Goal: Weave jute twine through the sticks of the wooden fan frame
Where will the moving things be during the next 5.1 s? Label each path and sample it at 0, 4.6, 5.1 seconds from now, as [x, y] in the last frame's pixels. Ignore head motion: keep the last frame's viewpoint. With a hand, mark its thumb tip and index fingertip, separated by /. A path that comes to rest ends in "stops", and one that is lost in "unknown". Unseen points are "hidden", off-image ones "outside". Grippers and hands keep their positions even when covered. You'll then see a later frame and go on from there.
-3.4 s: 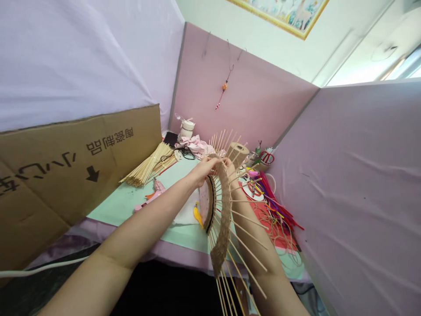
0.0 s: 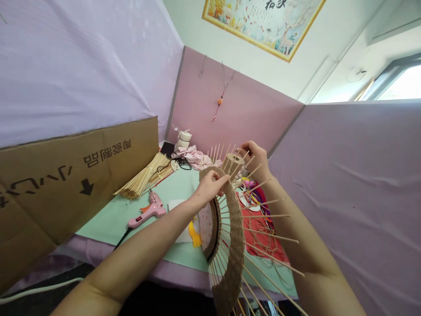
wooden fan frame with woven jute: [222, 224] [217, 212] [211, 198]
loose strand of jute twine: [238, 162] [277, 237] [277, 237]
left hand: [229, 175]/[220, 180] [206, 271]/[224, 238] [201, 239]/[203, 210]

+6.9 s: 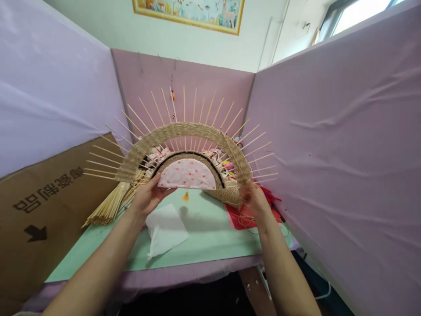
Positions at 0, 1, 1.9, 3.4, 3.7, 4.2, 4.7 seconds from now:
wooden fan frame with woven jute: [184, 149] [198, 175] [176, 206] [179, 205] [176, 204] [187, 189] [191, 175]
spool of jute twine: [227, 194] [227, 194] [227, 194] [204, 168] [201, 167] [201, 162] [201, 162]
loose strand of jute twine: [234, 156] [234, 156] [234, 156] [234, 156] [234, 156] [189, 241] [203, 234]
left hand: [161, 175]/[164, 174] [183, 188]/[174, 178] [177, 180]/[173, 168] [178, 180]/[175, 170] [178, 180]/[175, 170] [180, 160]/[176, 155] [187, 151]/[182, 147]

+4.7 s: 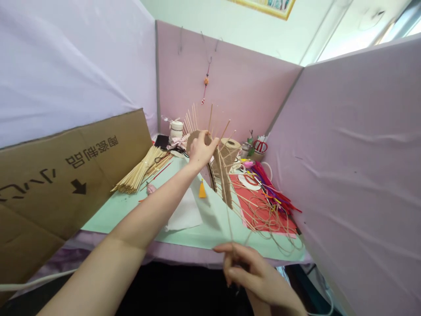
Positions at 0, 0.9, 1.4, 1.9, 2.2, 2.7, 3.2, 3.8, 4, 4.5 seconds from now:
loose strand of jute twine: [229, 224] [246, 176] [233, 178] [235, 184] [235, 186] [234, 185] [234, 186] [236, 186] stops
left hand: [215, 139]/[210, 134] [214, 154]/[219, 148] [216, 156]/[219, 147] [215, 157]/[219, 149] [215, 158]/[219, 149] [212, 159]/[219, 150] [215, 160]/[219, 150] [223, 160]/[218, 149] [223, 161]/[224, 151] [228, 170]/[233, 166]
right hand: [231, 267]/[217, 250] [256, 188]/[249, 182] [235, 181]/[231, 179] [235, 188]/[234, 188] [236, 188]/[230, 180] [236, 189]/[230, 181] [236, 188]/[230, 181] [236, 188]/[229, 180] [236, 188]/[229, 180] [238, 188]/[232, 182]

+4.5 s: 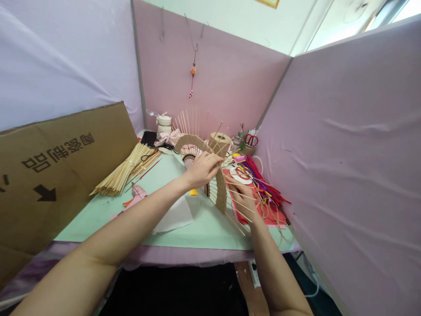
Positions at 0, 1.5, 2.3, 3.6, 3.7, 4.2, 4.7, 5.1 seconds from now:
loose strand of jute twine: [229, 183] [231, 194] [250, 190] [229, 193] [231, 194] [238, 196] [244, 202] [247, 210]
left hand: [218, 167]/[223, 162] [222, 170]/[220, 165] [222, 170]/[220, 165] [225, 183]/[226, 174] stops
right hand: [229, 185]/[223, 179] [231, 195]/[233, 202] [256, 193]/[257, 200] [227, 197]/[230, 205] [230, 196]/[233, 204] [240, 197]/[241, 204] [251, 208]/[250, 211] [256, 218]/[256, 225]

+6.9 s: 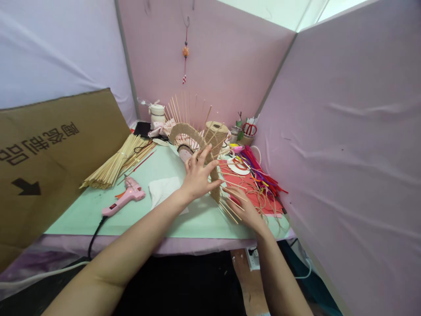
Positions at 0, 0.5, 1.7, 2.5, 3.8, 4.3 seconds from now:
wooden fan frame with woven jute: [203, 158] [202, 158] [196, 145] stops
loose strand of jute twine: [226, 190] [224, 185] [217, 164] [218, 171] [239, 194] [215, 196]
left hand: [221, 181]/[218, 164] [220, 180]/[218, 164] [207, 173]/[209, 159] [211, 175]/[216, 158] [213, 181]/[223, 165] [212, 177]/[224, 159]
right hand: [228, 200]/[222, 191] [222, 190]/[220, 187] [214, 163]/[220, 172] [219, 179]/[215, 168] [253, 209]/[246, 204] [208, 194]/[212, 203]

